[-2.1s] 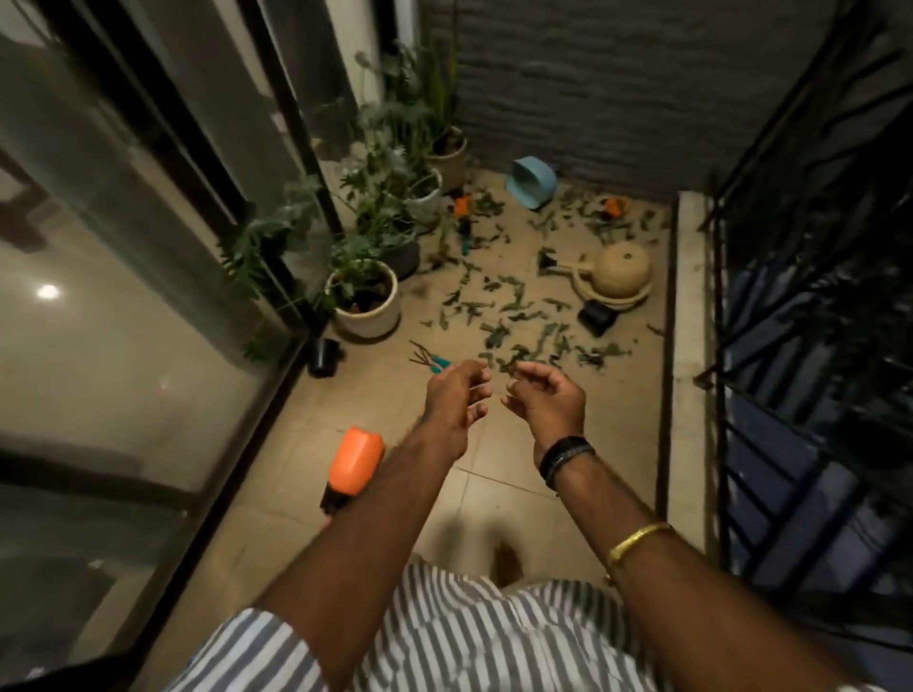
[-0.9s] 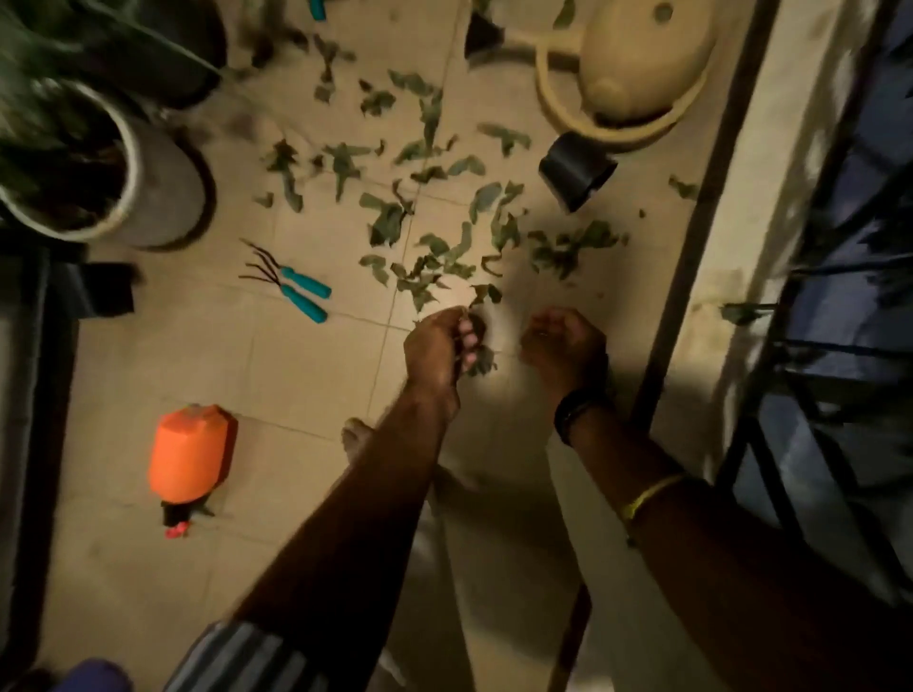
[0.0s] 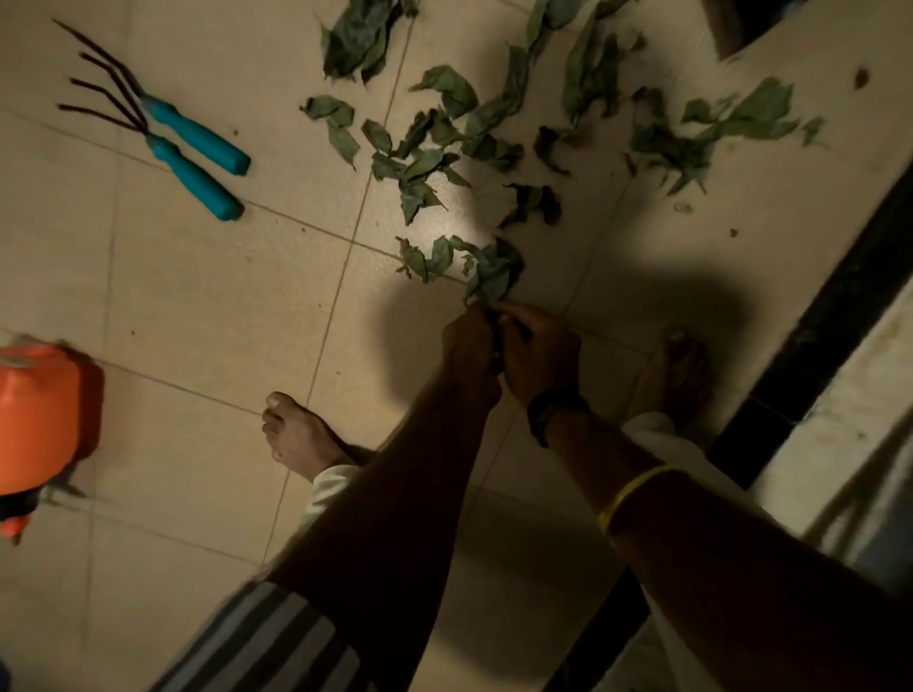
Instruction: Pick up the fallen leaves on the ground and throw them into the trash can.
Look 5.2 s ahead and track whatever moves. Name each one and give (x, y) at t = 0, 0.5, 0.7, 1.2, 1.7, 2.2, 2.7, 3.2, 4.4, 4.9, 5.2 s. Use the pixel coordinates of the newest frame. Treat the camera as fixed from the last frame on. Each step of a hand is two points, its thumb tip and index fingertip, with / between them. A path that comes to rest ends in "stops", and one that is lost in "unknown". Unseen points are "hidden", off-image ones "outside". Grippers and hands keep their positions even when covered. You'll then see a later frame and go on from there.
bunch of wilted green leaves: (495, 342) (452, 317) (439, 320) (433, 323) (425, 315) (423, 318) (387, 303) (390, 301) (436, 257) (505, 218) (504, 224)
left hand: (482, 310)/(501, 315) (440, 285)/(446, 284) (423, 290)/(436, 282) (419, 283)/(431, 285) (399, 282)/(416, 280) (406, 285)/(417, 279) (358, 275)/(367, 270) (364, 274)/(374, 266) (418, 209)/(428, 223) (491, 167)/(522, 179) (488, 176)/(499, 181)
right hand: (504, 317)/(494, 300) (497, 272)/(488, 263) (507, 277)/(512, 251) (477, 278)/(481, 264) (489, 264)/(483, 251) (432, 274)/(434, 268) (404, 253)/(414, 222) (442, 242)/(447, 234) (526, 213)/(527, 215) (524, 178)/(508, 151) (561, 127)/(554, 100)

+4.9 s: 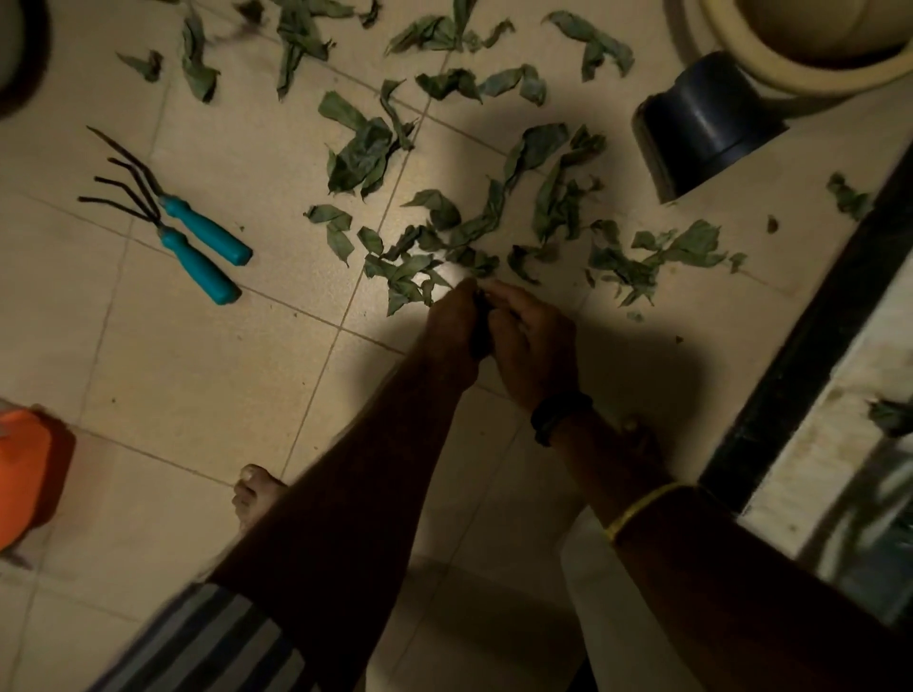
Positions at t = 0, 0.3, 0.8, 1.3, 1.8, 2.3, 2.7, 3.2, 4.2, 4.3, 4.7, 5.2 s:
bunch of wilted green leaves: (481, 322) (481, 322) (468, 313) (428, 309) (400, 320) (411, 302) (382, 325) hidden hidden hidden hidden hidden
left hand: (470, 284)/(497, 294) (467, 287)/(477, 295) (446, 267)/(472, 290) (413, 290)/(428, 295) (379, 278)/(412, 286) (389, 287)/(398, 272) (346, 303)/(365, 294) unknown
right hand: (497, 307)/(484, 281) (530, 257)/(525, 234) (473, 292)/(481, 281) (477, 261)/(472, 241) (389, 296)/(391, 291) (407, 279)/(415, 262) (374, 300)/(377, 278) unknown

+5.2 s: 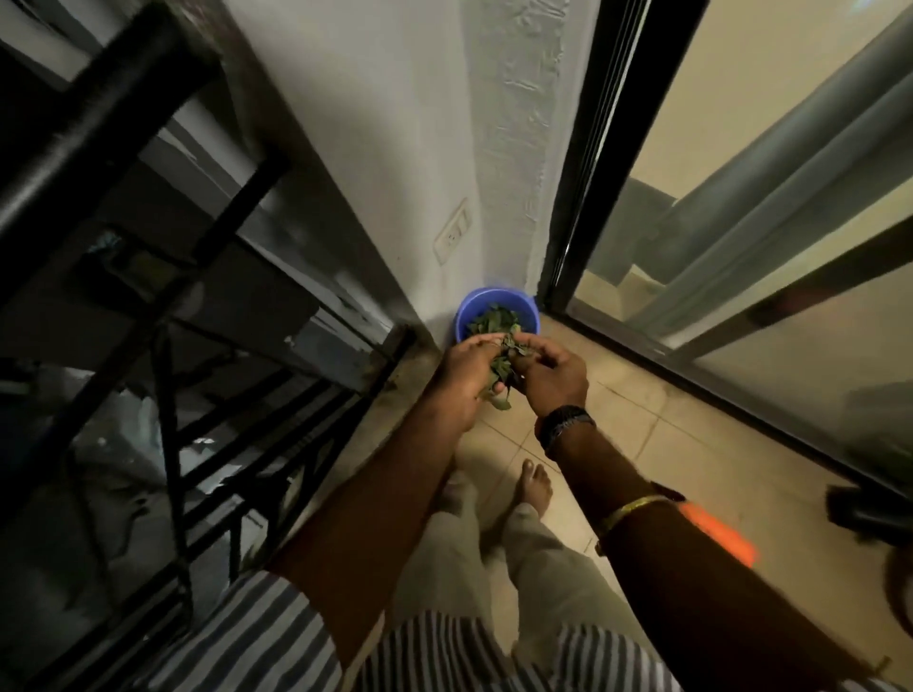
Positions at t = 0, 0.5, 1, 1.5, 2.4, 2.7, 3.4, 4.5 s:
bunch of wilted green leaves: (505, 365) (498, 316) (507, 307) hidden hidden hidden hidden hidden
left hand: (494, 339)/(508, 335) (502, 291)/(498, 302) (498, 280)/(494, 294) (580, 256)/(582, 264) outside outside outside outside
right hand: (516, 358)/(513, 335) (507, 313)/(506, 300) (524, 316)/(522, 302) (606, 299)/(615, 280) outside outside outside outside

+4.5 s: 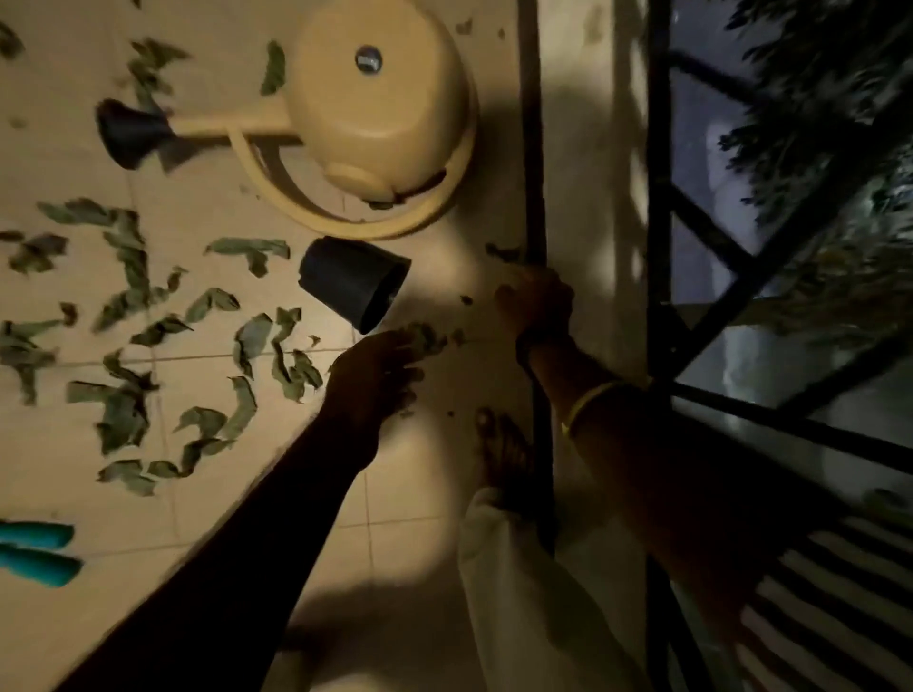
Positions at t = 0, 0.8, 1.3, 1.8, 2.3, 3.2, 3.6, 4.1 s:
bunch of wilted green leaves: (421, 342) (412, 350) (404, 357) (391, 372) (393, 376) (378, 383) (372, 396) (360, 410)
left hand: (402, 338)/(417, 339) (406, 343)/(420, 340) (386, 371)/(393, 355) (378, 377)/(388, 377) (368, 398)/(378, 383) (355, 393)/(371, 389) (328, 403)/(339, 405) (314, 397)/(343, 399)
right hand: (503, 286)/(511, 265) (411, 354)/(418, 342) (458, 304)/(468, 292) (385, 382)/(389, 367) (440, 342)/(459, 327) (351, 416)/(352, 381) (409, 350)/(407, 331) (328, 415)/(335, 410)

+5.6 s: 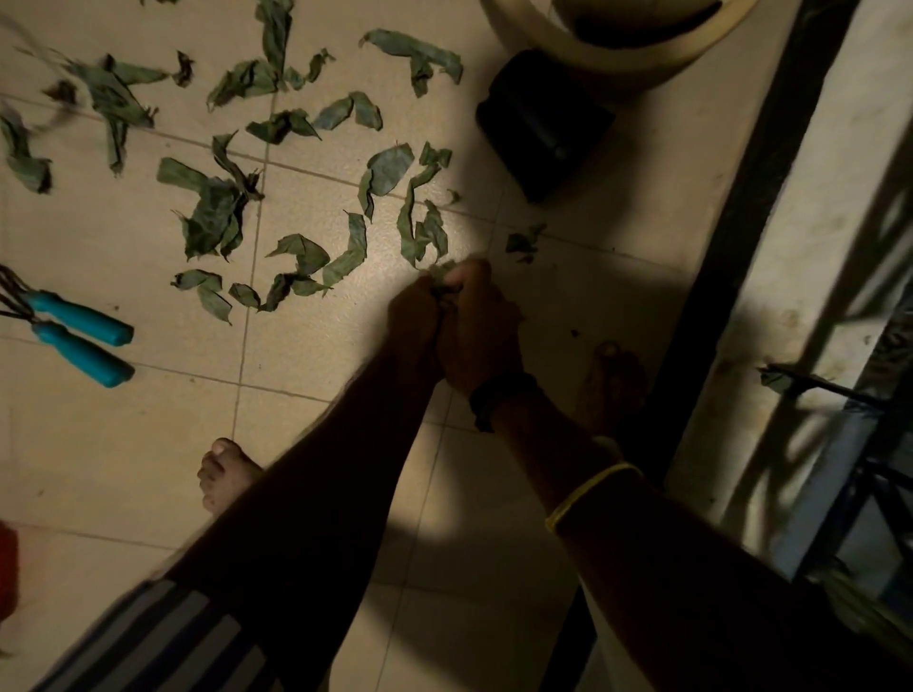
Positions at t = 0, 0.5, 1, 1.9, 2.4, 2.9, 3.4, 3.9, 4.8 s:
bunch of wilted green leaves: hidden (459, 286) (447, 311) (414, 317) (417, 309) (423, 330) hidden hidden hidden

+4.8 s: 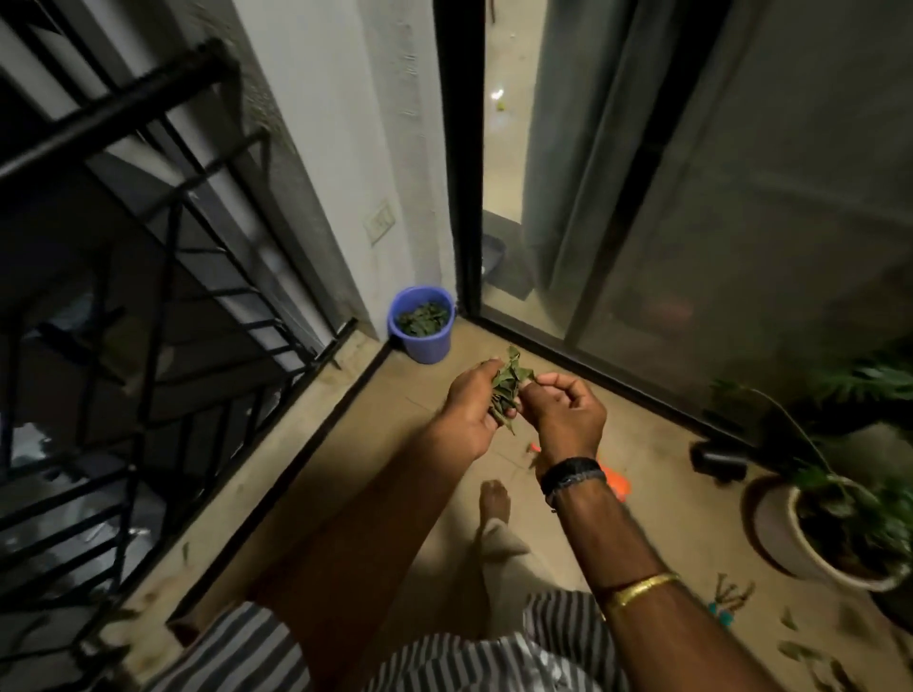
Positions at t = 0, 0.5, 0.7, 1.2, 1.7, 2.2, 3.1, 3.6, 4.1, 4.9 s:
bunch of wilted green leaves: (509, 387) (421, 253) (405, 241) (403, 270) (412, 275) hidden hidden hidden hidden hidden
left hand: (495, 356)/(511, 365) (410, 241)/(423, 248) (398, 232)/(409, 240) (401, 261)/(402, 274) (403, 254)/(404, 271) (427, 172)/(432, 176) (557, 337)/(558, 348) outside outside outside
right hand: (519, 380)/(531, 375) (433, 247)/(436, 240) (416, 234)/(419, 228) (410, 266)/(409, 260) (432, 274)/(431, 272) (446, 194)/(448, 184) (538, 368)/(553, 370) outside outside outside

